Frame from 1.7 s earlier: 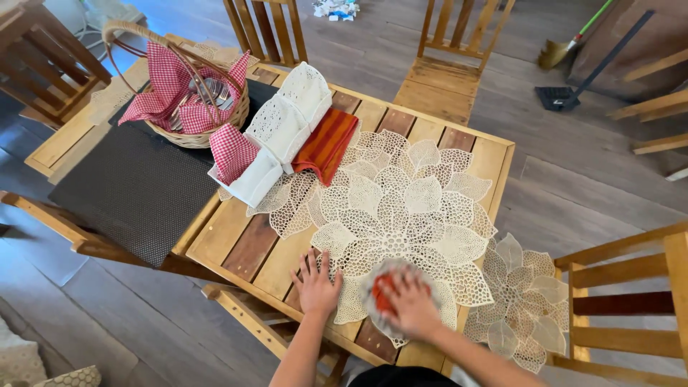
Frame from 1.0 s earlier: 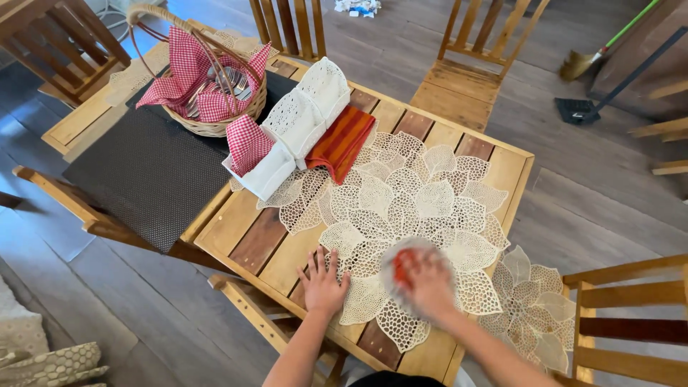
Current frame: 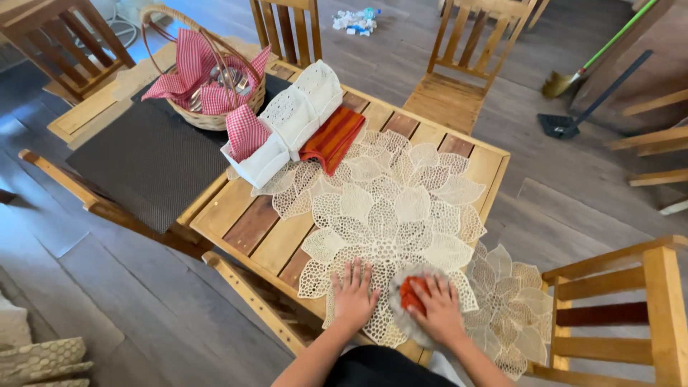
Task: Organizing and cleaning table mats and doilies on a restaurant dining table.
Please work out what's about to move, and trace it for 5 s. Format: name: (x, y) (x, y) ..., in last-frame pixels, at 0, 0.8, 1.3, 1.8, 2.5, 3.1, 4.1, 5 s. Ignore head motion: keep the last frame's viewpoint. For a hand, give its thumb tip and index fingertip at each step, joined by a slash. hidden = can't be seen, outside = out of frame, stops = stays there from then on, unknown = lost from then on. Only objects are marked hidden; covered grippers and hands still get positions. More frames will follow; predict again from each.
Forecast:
orange and gray cleaning cloth: (421, 301) (350, 273) (374, 301) (347, 230) (365, 227) (348, 216) (402, 222) (407, 241)
left hand: (379, 288)/(369, 262) (370, 268)/(362, 242) (395, 313)/(398, 287) (368, 225)/(357, 210) (386, 220)/(369, 206) (366, 208)/(344, 193) (419, 225)/(407, 202) (426, 242)/(418, 220)
right hand: (407, 305)/(413, 278) (427, 262)/(437, 242) (426, 267)/(437, 246) (425, 266)/(436, 244) (426, 267)/(438, 246) (426, 267)/(438, 244) (428, 271)/(439, 248) (429, 269)/(441, 249)

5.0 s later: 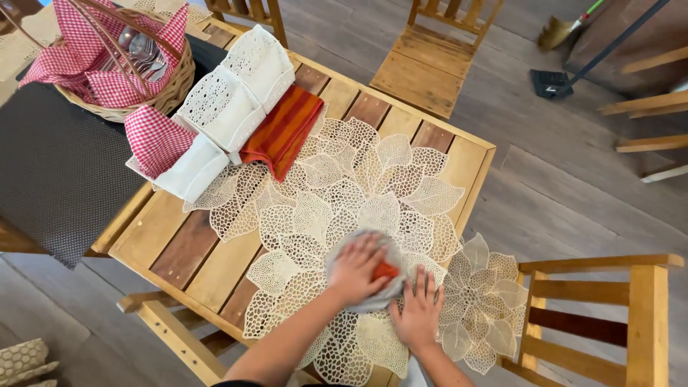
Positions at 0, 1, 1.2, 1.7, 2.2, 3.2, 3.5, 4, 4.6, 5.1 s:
orange and gray cleaning cloth: (365, 269) (287, 258) (335, 264) (276, 269) (334, 319) (301, 249) (370, 305) (322, 348) (339, 241) (416, 276)
left hand: (387, 272)/(380, 241) (307, 254)/(292, 226) (358, 269)/(343, 239) (299, 269)/(286, 240) (344, 328)/(351, 298) (325, 245)/(305, 223) (382, 299)/(371, 271) (311, 281)/(290, 254) (317, 281)/(283, 256) (314, 277)/(288, 251)
right hand: (391, 298)/(406, 274) (392, 293)/(406, 268) (394, 290)/(408, 267) (392, 289)/(432, 268) (394, 290)/(434, 269) (393, 291)/(431, 271) (406, 294)/(433, 268) (330, 355)/(340, 317) (331, 254)/(346, 220) (407, 287)/(441, 265)

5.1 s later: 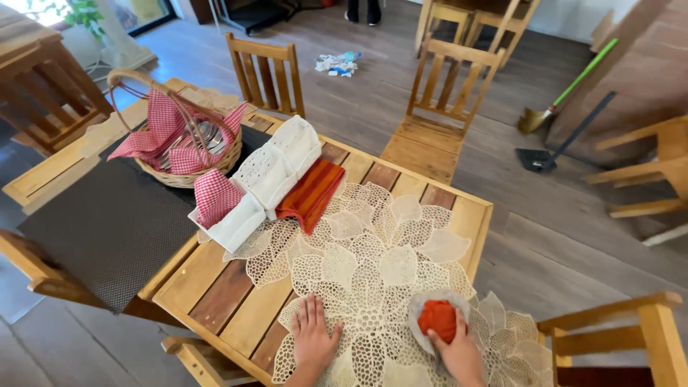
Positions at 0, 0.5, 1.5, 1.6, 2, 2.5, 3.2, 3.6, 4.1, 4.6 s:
orange and gray cleaning cloth: (437, 320) (468, 363) outside outside outside outside (457, 368) (454, 344) outside (375, 294)
cream flower-shaped lace placemat: (369, 319) (393, 340) (542, 382) (548, 368) (537, 349) (503, 363) stops
cream flower-shaped lace placemat: (389, 236) (389, 236) (389, 236) (389, 236) (389, 236) (389, 236) (399, 332) stops
left hand: (340, 322)/(316, 297) (375, 343)/(353, 315) outside outside/(556, 385) outside outside/(431, 357) outside/(372, 363) (357, 368)/(338, 338) (344, 355)/(330, 331) (342, 351)/(328, 328)
right hand: (430, 331)/(460, 309) (470, 361)/(456, 358) outside outside outside/(553, 386) outside (461, 371)/(459, 354) (458, 355)/(464, 325) outside (368, 313)/(365, 286)

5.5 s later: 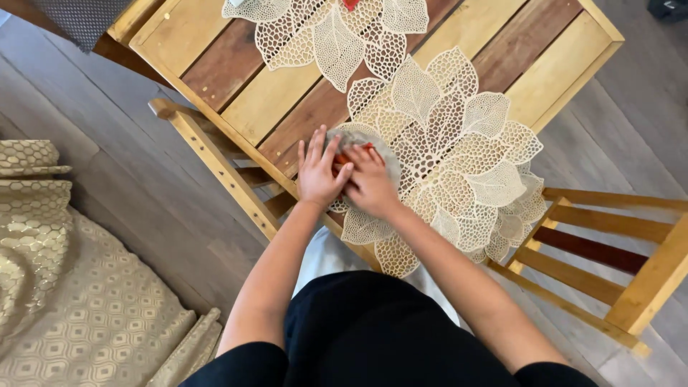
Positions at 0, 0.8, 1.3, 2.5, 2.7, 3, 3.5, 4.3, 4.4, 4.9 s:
orange and gray cleaning cloth: (358, 161) (411, 85) (347, 112) (480, 164) (431, 148) (392, 242) (499, 167) (506, 154) (517, 145) (380, 237)
left hand: (352, 162)/(337, 133) (438, 116)/(437, 82) (372, 146)/(378, 115) (359, 168)/(355, 133) (361, 168)/(358, 131) (363, 166)/(359, 132) stops
right hand: (350, 175)/(344, 152) (444, 140)/(463, 119) (449, 138)/(466, 118) (465, 151)/(500, 131) (412, 144)/(426, 121) (371, 254)/(374, 222) (501, 159)/(530, 153) (512, 137)/(556, 139) (532, 130)/(574, 125) (360, 244)/(364, 211)

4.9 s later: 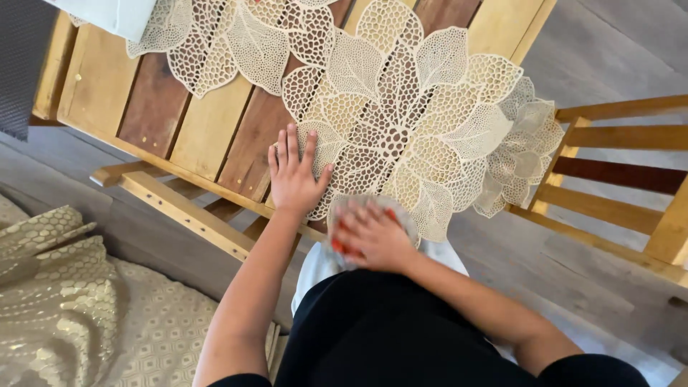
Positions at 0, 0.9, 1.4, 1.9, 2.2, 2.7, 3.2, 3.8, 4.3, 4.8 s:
orange and gray cleaning cloth: (370, 230) (424, 149) (354, 134) (310, 206) (345, 83) (346, 144) (300, 191) (271, 209) (211, 248) (288, 160)
cream flower-shaped lace placemat: (392, 141) (392, 141) (392, 141) (392, 141) (392, 141) (392, 141) (383, 137) (431, 26) (367, 163) (371, 151)
left hand: (331, 163)/(311, 129) (317, 159)/(300, 129) (311, 153)/(286, 126) (350, 205)/(320, 173) (378, 84)/(353, 45) (380, 156)/(363, 115) (327, 193)/(310, 167) (246, 192)/(257, 166) (195, 227)/(195, 189) (327, 162)/(296, 132)
right hand: (352, 244)/(343, 211) (405, 164)/(401, 138) (400, 101)/(412, 68) (416, 91)/(437, 59) (416, 90)/(435, 57) (420, 89)/(441, 55) (459, 134)/(473, 140) (438, 217)/(434, 181) (367, 255)/(366, 231) (414, 154)/(428, 116)

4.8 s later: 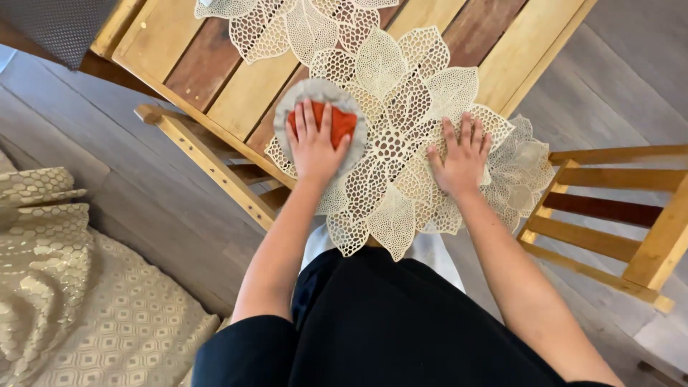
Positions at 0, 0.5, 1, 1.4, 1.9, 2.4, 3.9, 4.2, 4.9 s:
orange and gray cleaning cloth: (319, 125) (322, 141) (325, 196) (370, 183) (383, 207) (479, 101) (419, 57) (386, 192) (393, 111)
left hand: (353, 134)/(331, 103) (352, 155)/(329, 122) (354, 203)/(331, 170) (392, 195)/(375, 161) (342, 140)/(327, 112) (352, 147)/(328, 114) (345, 139)/(323, 109) (335, 136)/(321, 111) (341, 138)/(311, 109)
right hand: (428, 140)/(445, 112) (424, 137)/(441, 108) (424, 140)/(442, 112) (426, 139)/(444, 112) (367, 222)/(367, 190) (447, 103)/(478, 79) (389, 63)/(412, 31) (373, 205)/(366, 167) (367, 118)/(374, 77)

